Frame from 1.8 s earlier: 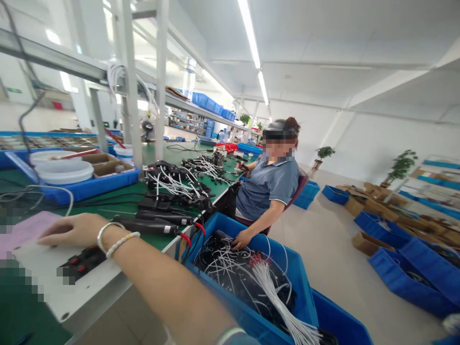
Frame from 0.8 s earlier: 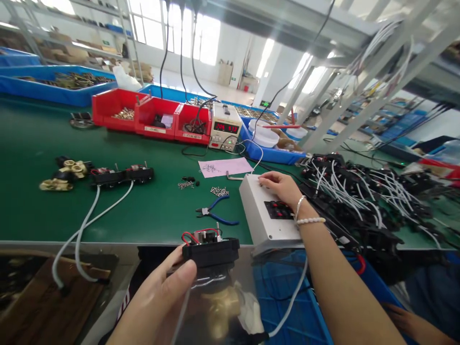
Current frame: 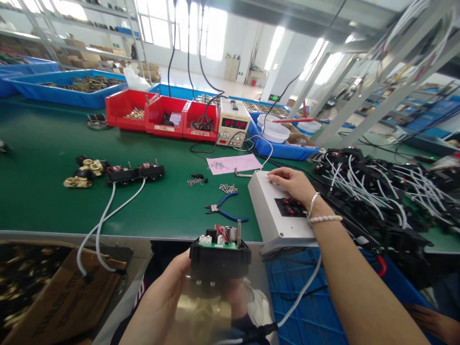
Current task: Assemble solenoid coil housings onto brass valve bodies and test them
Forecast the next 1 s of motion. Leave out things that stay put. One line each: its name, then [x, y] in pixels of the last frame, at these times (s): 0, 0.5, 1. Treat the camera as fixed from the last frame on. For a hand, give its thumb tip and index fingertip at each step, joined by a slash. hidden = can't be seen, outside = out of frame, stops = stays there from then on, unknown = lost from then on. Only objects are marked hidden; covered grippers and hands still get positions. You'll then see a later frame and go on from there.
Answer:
black coil housing on brass valve body: [217, 270] [205, 271] [185, 277]
left hand: [205, 248]/[230, 264] [196, 255]/[216, 260] [197, 263]/[223, 288]

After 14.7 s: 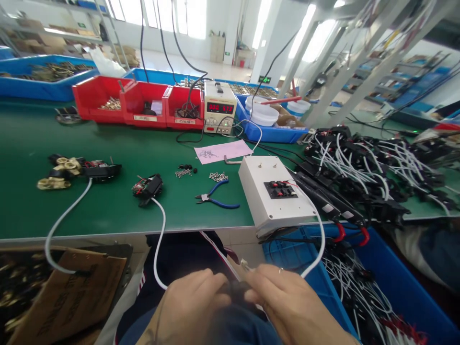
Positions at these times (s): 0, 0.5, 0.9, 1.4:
black coil housing with green circuit board and grey cable: [148, 188] [150, 186] [159, 198] [193, 253]
white test cable with black connector: [318, 257] [283, 247] stops
left hand: [227, 303]/[223, 291] [154, 183]/[135, 176] [168, 199]/[147, 181] [202, 272]/[185, 226]
right hand: [245, 292]/[241, 295] [276, 147]/[271, 152] [263, 153]/[260, 164] [288, 170]/[263, 159]

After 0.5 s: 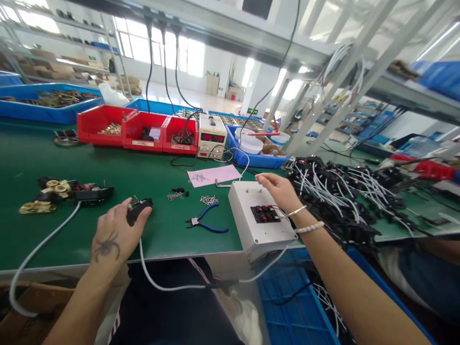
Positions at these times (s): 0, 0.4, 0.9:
black coil housing with green circuit board and grey cable: [139, 210] [147, 223] [178, 283]
left hand: [144, 207]/[125, 200] [156, 224]/[137, 205] [186, 303]/[173, 255]
right hand: [258, 176]/[255, 179] [248, 180]/[245, 189] [264, 202]/[246, 189]

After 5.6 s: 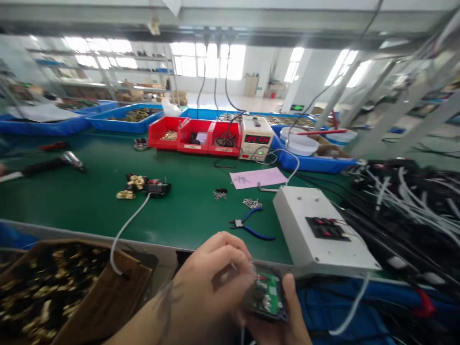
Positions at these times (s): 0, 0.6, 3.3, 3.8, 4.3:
black coil housing with green circuit board and grey cable: [260, 292] [276, 312] hidden hidden [239, 258]
black electric screwdriver with red cord end: [385, 251] [385, 251] outside outside [372, 240]
left hand: [245, 267]/[249, 280] [258, 302]/[271, 315] unknown
right hand: [283, 270]/[249, 271] [298, 289]/[250, 276] outside outside [404, 185]/[326, 218]

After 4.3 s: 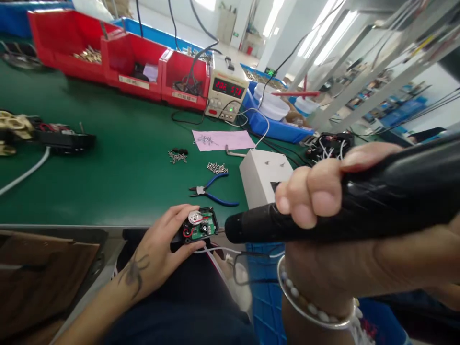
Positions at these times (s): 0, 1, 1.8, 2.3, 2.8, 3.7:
black coil housing with green circuit board and grey cable: [198, 226] [194, 226] [190, 224] [190, 215] [170, 207] [162, 212]
black electric screwdriver with red cord end: [352, 199] [295, 171] [385, 200] [322, 207] [332, 210] [332, 210]
left hand: [201, 237]/[199, 209] [203, 237]/[200, 209] [198, 232]/[192, 206] [170, 203]/[206, 204] [147, 200]/[174, 199] [150, 212]/[172, 202]

